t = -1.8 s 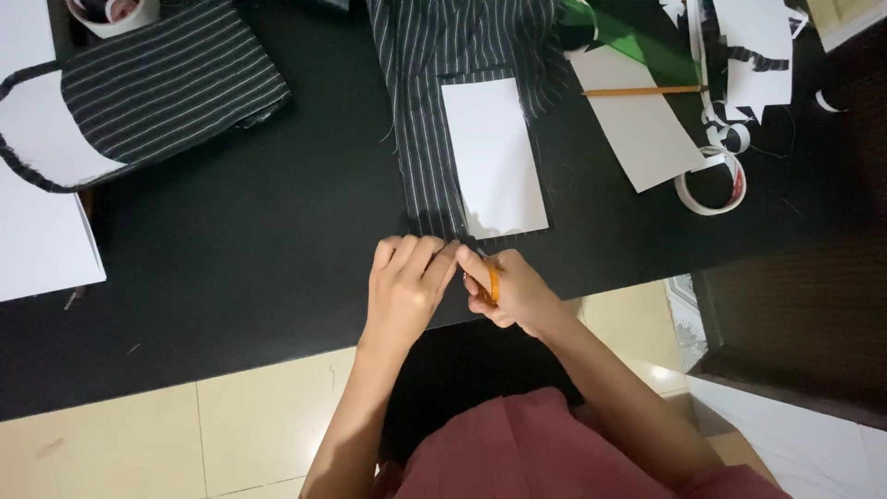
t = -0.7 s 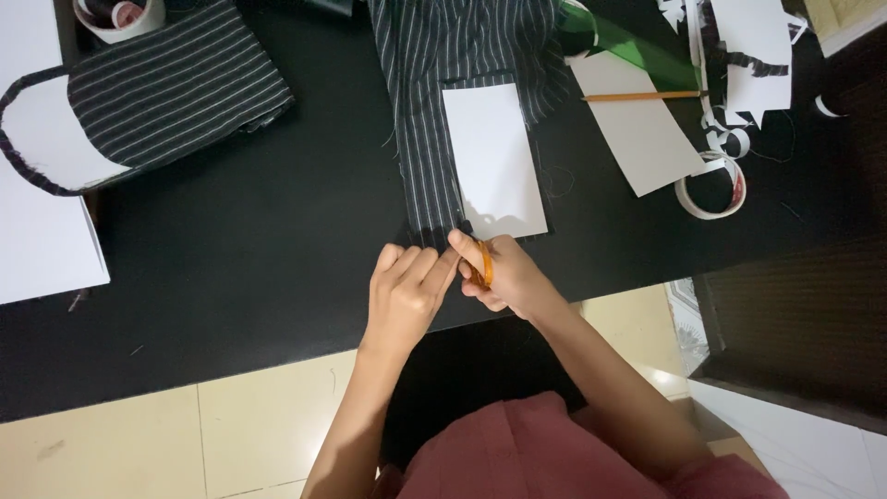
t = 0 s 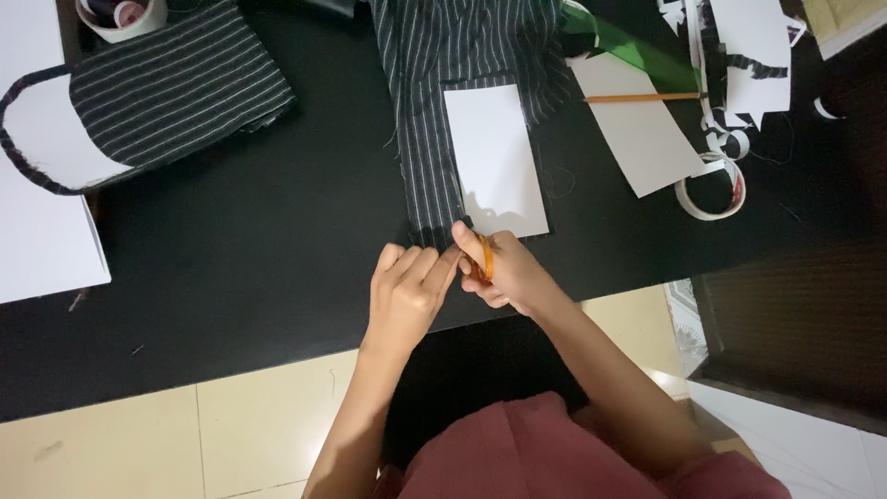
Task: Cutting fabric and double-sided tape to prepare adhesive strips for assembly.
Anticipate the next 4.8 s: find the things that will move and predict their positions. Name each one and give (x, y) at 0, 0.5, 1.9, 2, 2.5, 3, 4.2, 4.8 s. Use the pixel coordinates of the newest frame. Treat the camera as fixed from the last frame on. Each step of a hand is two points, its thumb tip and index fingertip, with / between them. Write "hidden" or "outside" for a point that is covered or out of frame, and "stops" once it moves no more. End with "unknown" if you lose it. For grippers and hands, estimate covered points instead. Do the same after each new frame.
orange-handled scissors: (473, 234) (468, 225) (473, 217) (472, 209) (468, 198) (471, 204) (466, 183) (467, 179)
left hand: (455, 253)/(455, 255) (450, 253)/(451, 256) (454, 254)/(447, 277) (455, 253)/(448, 273) (452, 256)/(446, 277) (453, 256)/(452, 265) (453, 256)/(452, 270) (455, 257)/(449, 272)
right hand: (452, 219)/(466, 269) (448, 212)/(462, 259) (455, 200)/(462, 251) (458, 192)/(461, 245) (458, 185)/(462, 236) (472, 199)/(466, 230) (479, 182)/(463, 211) (468, 169)/(461, 215)

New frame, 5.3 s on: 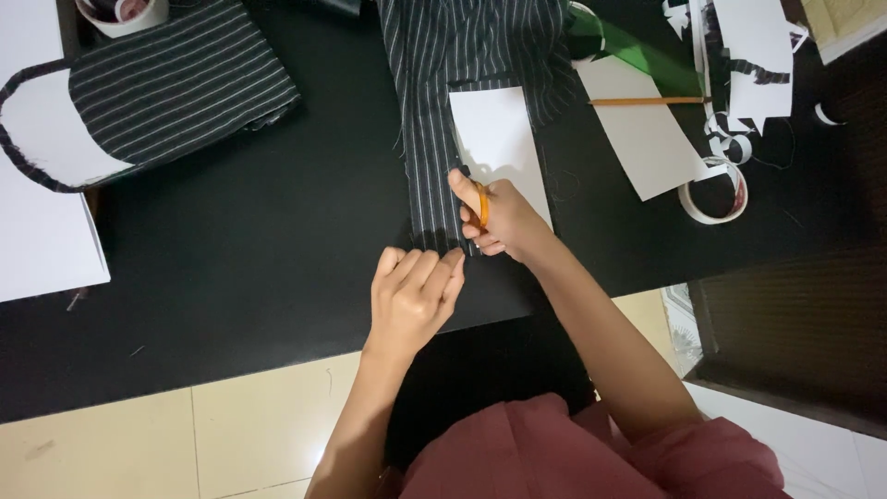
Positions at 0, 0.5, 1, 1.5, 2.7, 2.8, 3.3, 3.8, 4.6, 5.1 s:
orange-handled scissors: (470, 179) (467, 158) (466, 162) (463, 152) (625, 172) (624, 173) (637, 162) stops
white rectangular paper template: (500, 164) (500, 164) (500, 164) (500, 164) (500, 164) (500, 164) (500, 164) (500, 164) (537, 259) (665, 109)
large black pinstriped cloth: (473, 46) (473, 46) (473, 46) (473, 46) (473, 46) (473, 46) (473, 46) (473, 46) outside outside
rectangular pinstriped fabric piece: hidden hidden hidden hidden (517, 168) (517, 168) (517, 168) (517, 168) (532, 248) (649, 190)
left hand: (459, 254)/(453, 270) (460, 254)/(451, 272) (456, 254)/(452, 270) (454, 254)/(455, 263) (538, 207)/(513, 165) (543, 223)/(522, 174) (538, 228)/(515, 179) (502, 218)/(488, 169) (456, 105)/(413, 29) outside
right hand: (481, 177)/(464, 208) (446, 149)/(458, 202) (441, 149)/(460, 200) (438, 141)/(458, 189) (618, 198)/(634, 189) (611, 194)/(630, 189) (557, 262)/(573, 191) (613, 231)/(620, 209) (625, 296)/(592, 280) (753, 166)/(745, 191)

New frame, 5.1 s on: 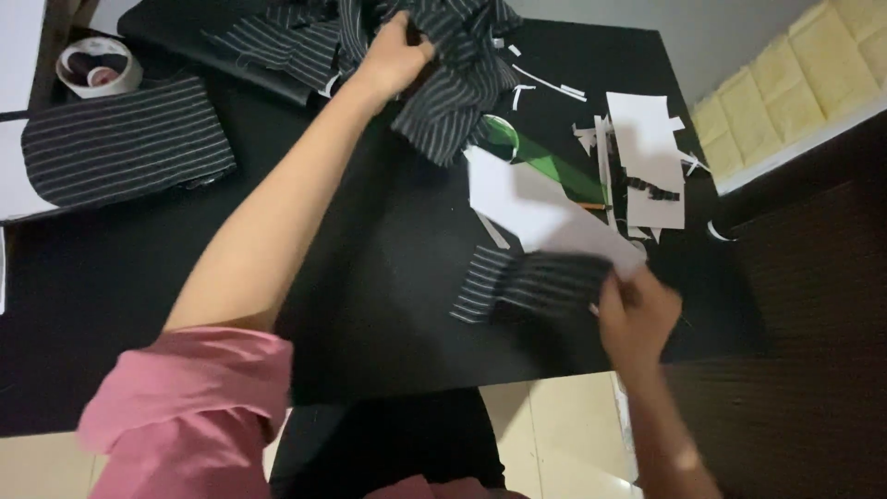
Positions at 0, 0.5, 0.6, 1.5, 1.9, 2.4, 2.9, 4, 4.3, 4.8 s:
orange-handled scissors: (495, 236) (495, 236) (495, 236) (495, 236) (495, 236) (515, 259) (451, 230) (374, 199) (336, 203) (336, 204)
white rectangular paper template: (550, 215) (244, 73) (181, 84) (401, 285) (391, 293) stops
rectangular pinstriped fabric piece: (527, 283) (362, 146) (310, 187) (252, 254) (246, 244) (263, 238) stops
left hand: (433, 41)/(426, 15) (177, 117)/(276, 145) (161, 145)/(291, 187) (204, 220)/(168, 181) (296, 251)/(278, 214) (340, 252)/(325, 210) (326, 212)/(310, 185) (311, 168)/(309, 167) stops
right hand: (611, 272)/(607, 293) (346, 22)/(280, 34) (313, 15)/(224, 47) (457, 253)/(428, 275) (462, 276)/(456, 262) (534, 283)/(542, 277) (455, 269)/(459, 267) (394, 228)/(433, 218) (359, 230)/(397, 220) (362, 218)/(388, 216)

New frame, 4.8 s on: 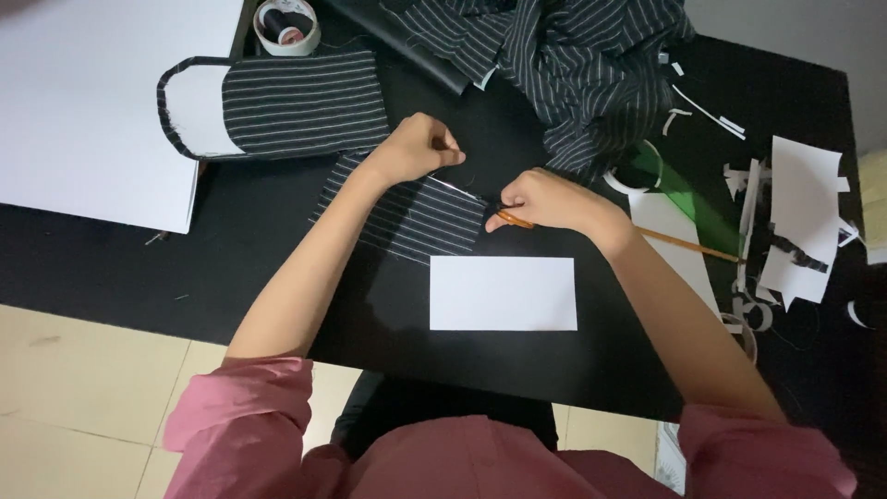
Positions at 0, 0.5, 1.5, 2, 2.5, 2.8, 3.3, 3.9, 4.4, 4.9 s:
orange-handled scissors: (491, 207) (491, 204) (576, 217) (579, 196) stops
white rectangular paper template: (503, 292) (503, 292) (509, 298) (528, 300) (528, 300) (535, 263) (548, 238) (543, 254) stops
large black pinstriped cloth: (579, 62) (579, 62) (579, 62) (579, 62) (579, 62) (579, 62) (579, 62) (592, 38) (562, 6) (570, 31)
white double-sided tape roll: (633, 166) (633, 166) (633, 166) (642, 171) (654, 162) (680, 146) (697, 155) (714, 179) (756, 154) (760, 115)
small black thread spool: hidden hidden hidden hidden hidden hidden hidden hidden (702, 184) (667, 189)
left hand: (465, 162)/(460, 157) (458, 155)/(454, 153) (557, 335)/(558, 292) (581, 340)/(580, 301) (577, 336)/(580, 300) (572, 299)/(583, 264) (586, 268)/(593, 239) (621, 134)/(628, 99) (586, 35)/(583, 23) (671, 181)/(679, 170)
right hand: (498, 218)/(525, 222) (495, 226)/(529, 225) (571, 238)/(596, 219) (655, 199)/(659, 195) (673, 168)/(672, 169) (720, 147)/(706, 153) (737, 161)/(728, 158) (790, 183)/(769, 173) (819, 156)/(797, 151) (837, 129)/(812, 116)

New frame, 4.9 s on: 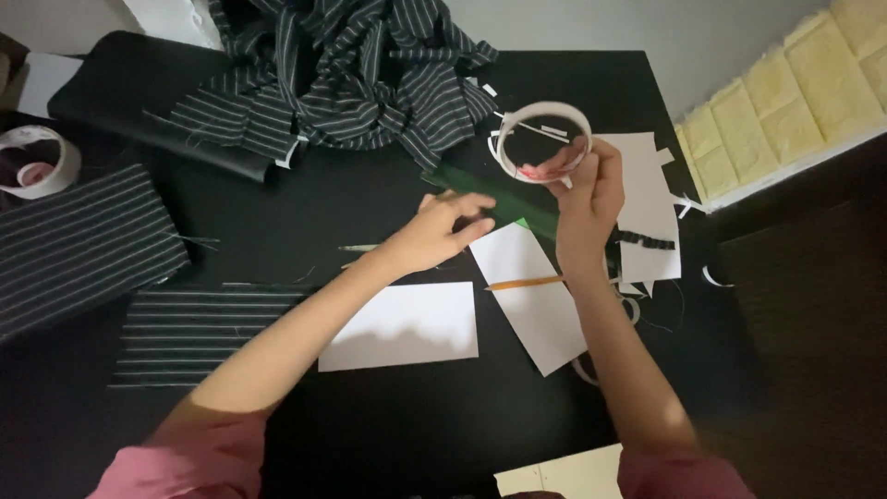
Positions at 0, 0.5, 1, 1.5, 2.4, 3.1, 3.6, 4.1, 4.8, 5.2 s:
orange-handled scissors: (388, 252) (388, 252) (388, 252) (388, 252) (388, 252) (388, 252) (438, 231) (400, 465) (420, 454) (456, 457)
white double-sided tape roll: (543, 141) (771, 102) (646, 180) (380, 283) (319, 386) (325, 352) (334, 336) (368, 313) (379, 319) (375, 315)
small black thread spool: (491, 230) (476, 233) (477, 275) (480, 394) (456, 232) hidden hidden (499, 210) stops
left hand: (489, 224)/(496, 207) (482, 221)/(470, 225) (553, 244)/(569, 207) (420, 414)/(411, 392) (264, 425)/(268, 462) (314, 401)/(295, 367) (322, 369)/(304, 364) (275, 379)/(313, 327) (316, 397)/(298, 346) (306, 399)/(295, 347)
right hand: (595, 156)/(575, 143) (819, 155)/(811, 132) (727, 233)/(684, 195) (590, 325)/(574, 306) (448, 238)/(461, 220) (432, 254)/(428, 227) (452, 257)/(465, 234) (454, 471)/outside (481, 433)/outside (553, 443)/outside

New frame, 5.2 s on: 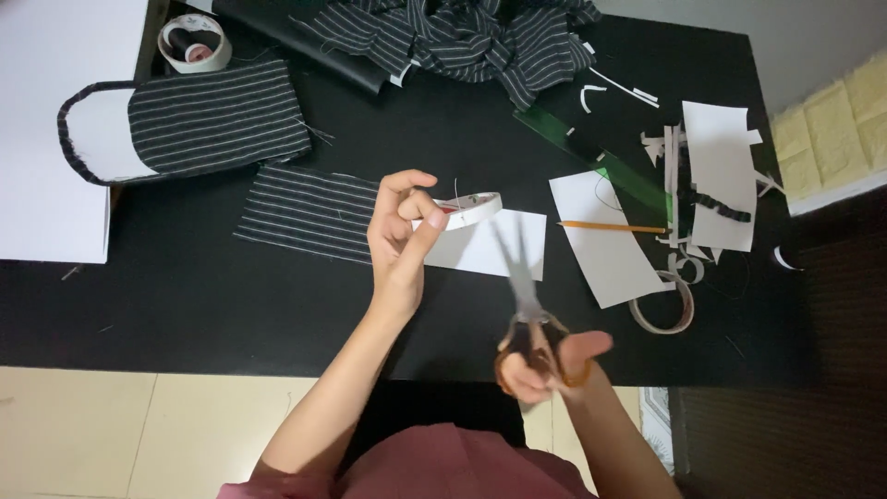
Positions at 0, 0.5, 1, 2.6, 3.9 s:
orange-handled scissors: (531, 317) (590, 283) (544, 295) (534, 250) (517, 245)
left hand: (437, 212)/(428, 178) (477, 226)/(485, 189) (519, 228)/(522, 198) unknown
right hand: (614, 331)/(536, 375) (616, 299)/(565, 343) (517, 310)/(535, 349) (517, 258)/(526, 303) (503, 250)/(504, 286)

